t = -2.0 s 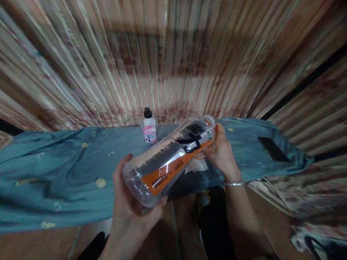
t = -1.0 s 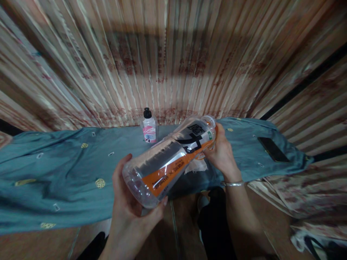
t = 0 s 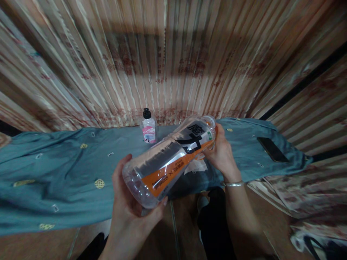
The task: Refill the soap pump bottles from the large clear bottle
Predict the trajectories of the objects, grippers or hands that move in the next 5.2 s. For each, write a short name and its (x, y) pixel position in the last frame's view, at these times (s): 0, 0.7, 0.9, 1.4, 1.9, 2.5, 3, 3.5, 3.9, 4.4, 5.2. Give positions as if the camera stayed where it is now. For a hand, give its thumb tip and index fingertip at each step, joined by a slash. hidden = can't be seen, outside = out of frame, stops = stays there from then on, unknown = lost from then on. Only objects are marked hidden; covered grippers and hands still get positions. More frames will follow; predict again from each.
left hand: (169, 193)/(131, 158) (170, 192)/(130, 158) (170, 192)/(130, 158) (171, 193)/(131, 158) (170, 192)/(130, 158) (168, 193)/(131, 159) (167, 193)/(130, 159) (167, 190)/(130, 159) (167, 192)/(132, 160) (168, 190)/(135, 160) (165, 184)/(134, 155)

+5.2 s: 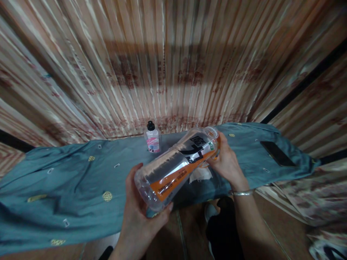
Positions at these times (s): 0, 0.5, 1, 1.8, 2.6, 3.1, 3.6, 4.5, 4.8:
large clear bottle with orange label: (177, 167) (178, 170) (179, 170) (181, 171) (183, 170) (182, 171) (181, 170) stops
left hand: (173, 197)/(142, 167) (173, 198)/(143, 170) (174, 198)/(145, 171) (176, 202)/(145, 172) (179, 203)/(147, 171) (178, 202)/(146, 172) stops

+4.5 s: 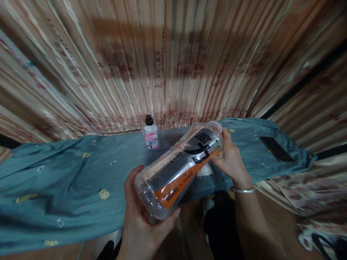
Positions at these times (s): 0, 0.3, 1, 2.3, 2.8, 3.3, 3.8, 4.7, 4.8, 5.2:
left hand: (178, 201)/(142, 170) (177, 202)/(141, 170) (174, 201)/(139, 170) stops

